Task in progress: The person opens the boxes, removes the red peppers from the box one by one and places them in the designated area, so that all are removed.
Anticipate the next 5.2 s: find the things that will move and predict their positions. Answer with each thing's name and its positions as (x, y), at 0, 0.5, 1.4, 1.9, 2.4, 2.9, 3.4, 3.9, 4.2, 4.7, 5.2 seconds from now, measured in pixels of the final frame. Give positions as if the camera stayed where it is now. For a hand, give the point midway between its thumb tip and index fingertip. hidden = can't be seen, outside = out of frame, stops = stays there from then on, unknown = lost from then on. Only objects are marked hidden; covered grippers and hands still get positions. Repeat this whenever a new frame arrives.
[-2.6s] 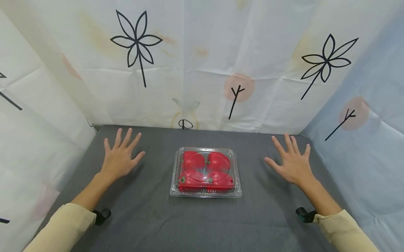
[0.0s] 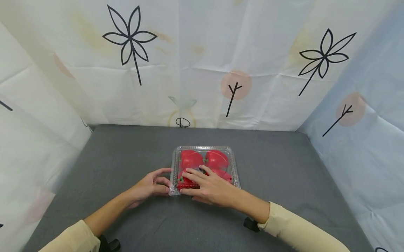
right hand: (186, 198) (182, 198) (180, 198) (180, 197) (180, 194) (181, 195) (185, 192) (204, 184) (211, 182) (218, 177) (221, 179)

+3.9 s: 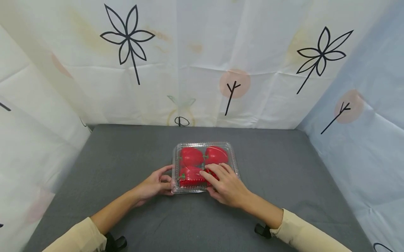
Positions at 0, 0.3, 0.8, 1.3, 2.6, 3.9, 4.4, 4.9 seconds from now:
right hand: (203, 182) (211, 180) (217, 176) (220, 178) (226, 175) (230, 163) (237, 140) (239, 124)

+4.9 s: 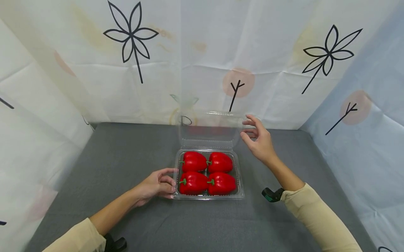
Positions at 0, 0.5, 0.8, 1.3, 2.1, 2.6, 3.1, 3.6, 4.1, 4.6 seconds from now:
red bell pepper: (222, 183) (222, 183) (222, 183) (222, 183) (222, 183) (222, 183) (222, 183) (222, 183) (226, 197) (225, 199)
right hand: (243, 125) (239, 122) (236, 125) (233, 138) (233, 146) (233, 165) (227, 179) (222, 185) (220, 191) (220, 192)

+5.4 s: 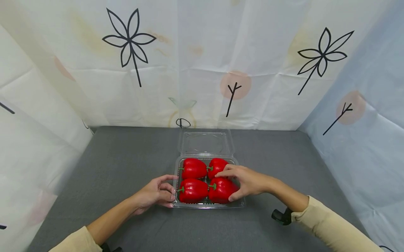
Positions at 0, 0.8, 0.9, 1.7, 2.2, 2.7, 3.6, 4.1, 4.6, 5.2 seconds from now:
red bell pepper: (223, 190) (229, 178) (232, 174) (255, 142) (269, 143) (276, 147) stops
right hand: (220, 190) (229, 175) (231, 171) (258, 139) (273, 139) (279, 143) (277, 139) (252, 140) (229, 156) (219, 171)

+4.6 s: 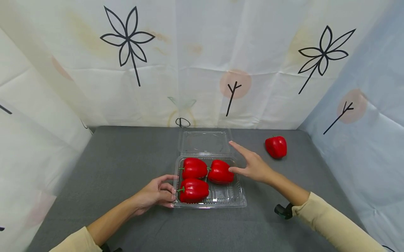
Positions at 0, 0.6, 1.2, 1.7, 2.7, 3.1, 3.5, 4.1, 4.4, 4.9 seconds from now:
red bell pepper: (221, 172) (221, 173) (220, 176) (220, 175) (234, 160) (243, 154) (252, 145) stops
right hand: (229, 156) (219, 171) (218, 174) (217, 172) (233, 158) (243, 152) (253, 142) (257, 143) (255, 145) (253, 144)

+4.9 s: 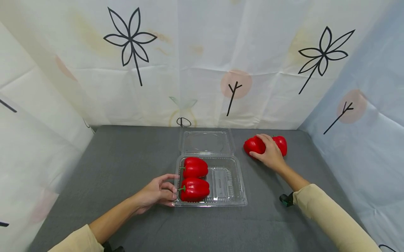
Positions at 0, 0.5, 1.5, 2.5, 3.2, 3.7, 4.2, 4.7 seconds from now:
right hand: (254, 144) (239, 143) (202, 180) (195, 190) (194, 189) (195, 189) (196, 188) (197, 185)

